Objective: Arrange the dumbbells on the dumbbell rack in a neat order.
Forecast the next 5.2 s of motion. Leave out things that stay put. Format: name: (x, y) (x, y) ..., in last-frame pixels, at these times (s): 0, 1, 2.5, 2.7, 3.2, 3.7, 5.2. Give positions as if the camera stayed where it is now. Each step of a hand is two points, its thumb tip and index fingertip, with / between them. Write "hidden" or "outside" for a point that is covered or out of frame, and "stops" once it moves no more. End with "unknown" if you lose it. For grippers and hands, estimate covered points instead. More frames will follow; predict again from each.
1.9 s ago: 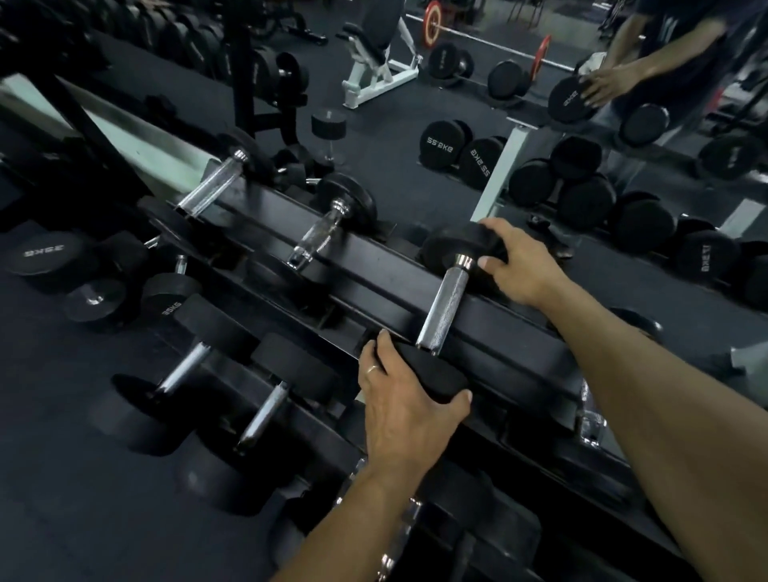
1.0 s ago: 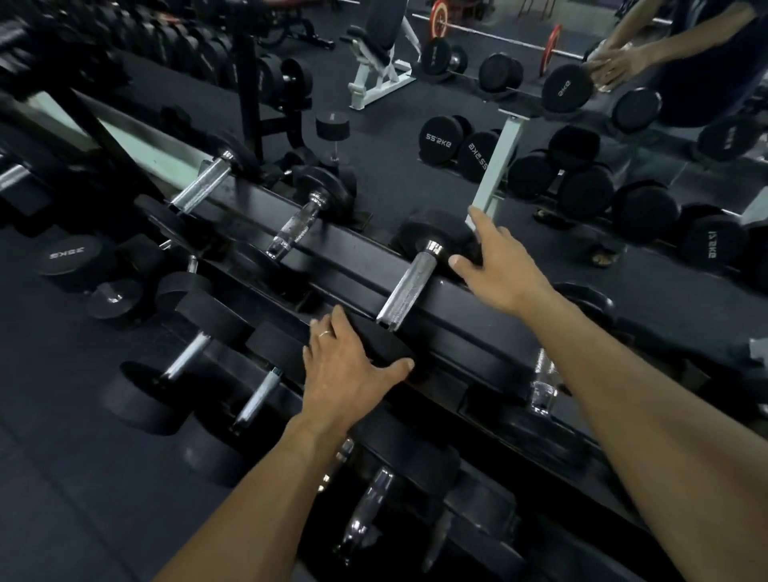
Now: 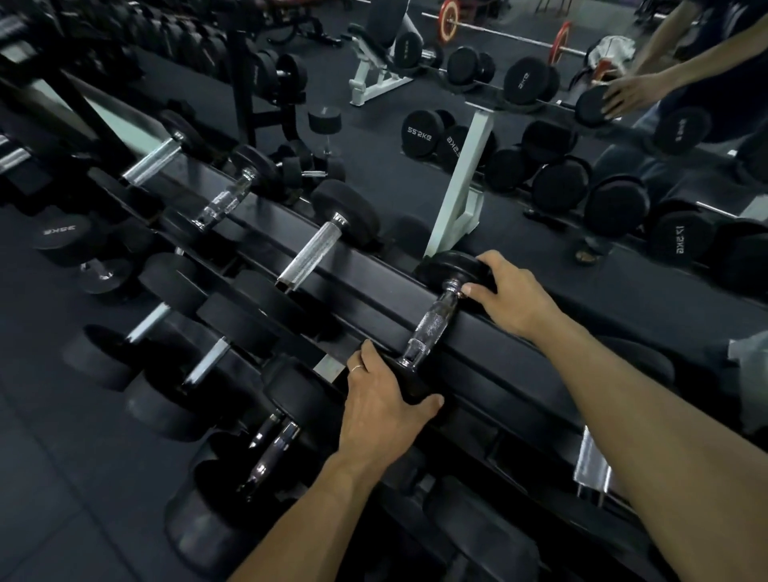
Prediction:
small black dumbbell with chrome handle: (594, 456) (594, 456) (596, 432) stops
left hand: (444, 396)/(370, 334) (452, 419)/(385, 353) (643, 541)/(530, 434) (643, 538)/(526, 430) outside/(667, 513) outside outside
right hand: (464, 285)/(470, 270) (500, 335)/(513, 290) (652, 382)/(640, 359) (650, 380)/(639, 358) outside outside outside

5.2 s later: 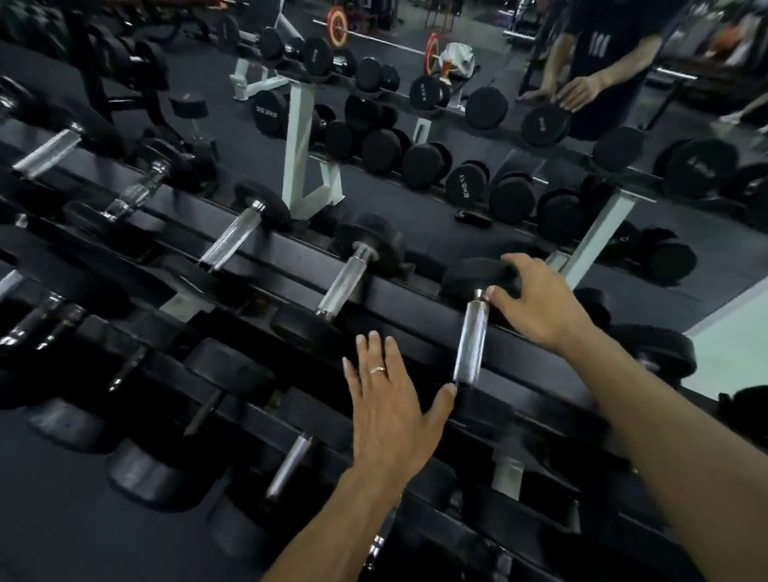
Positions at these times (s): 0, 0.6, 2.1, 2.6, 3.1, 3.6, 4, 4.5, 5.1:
small black dumbbell with chrome handle: (648, 372) (648, 372) (648, 372) (667, 426) (653, 422) (645, 418) stops
left hand: (453, 378)/(379, 328) (521, 411)/(421, 365) (735, 503)/(599, 435) (734, 517)/(593, 443) (716, 518)/(586, 432) outside/(746, 459) outside outside outside
right hand: (487, 287)/(503, 254) (490, 293)/(496, 278) (697, 355)/(698, 321) (667, 369)/(661, 347) (674, 373)/(670, 353) outside outside outside outside

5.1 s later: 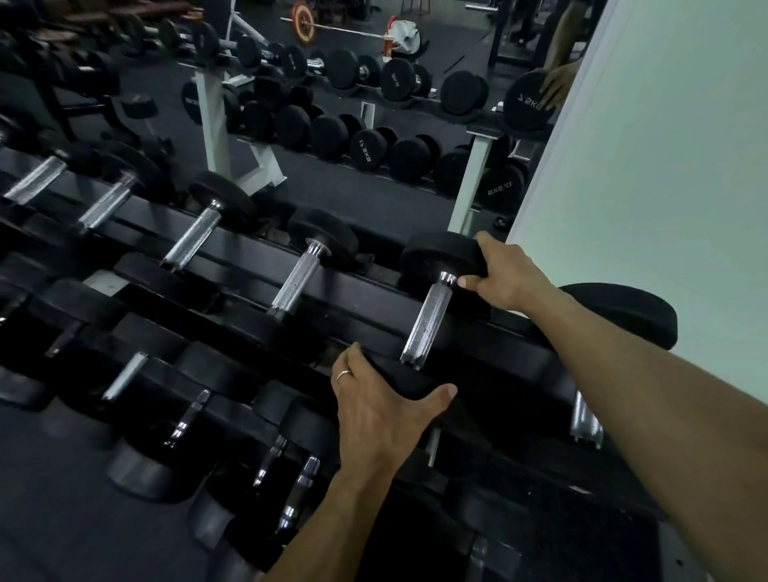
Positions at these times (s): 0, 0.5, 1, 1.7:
large black dumbbell with chrome handle: (587, 410) (587, 410) (610, 396) (614, 397)
left hand: (456, 386)/(356, 337) (485, 386)/(406, 340) (709, 499)/(537, 421) (706, 501)/(539, 413)
right hand: (458, 281)/(473, 255) (514, 275)/(526, 228) (632, 333)/(637, 308) (639, 338)/(646, 315)

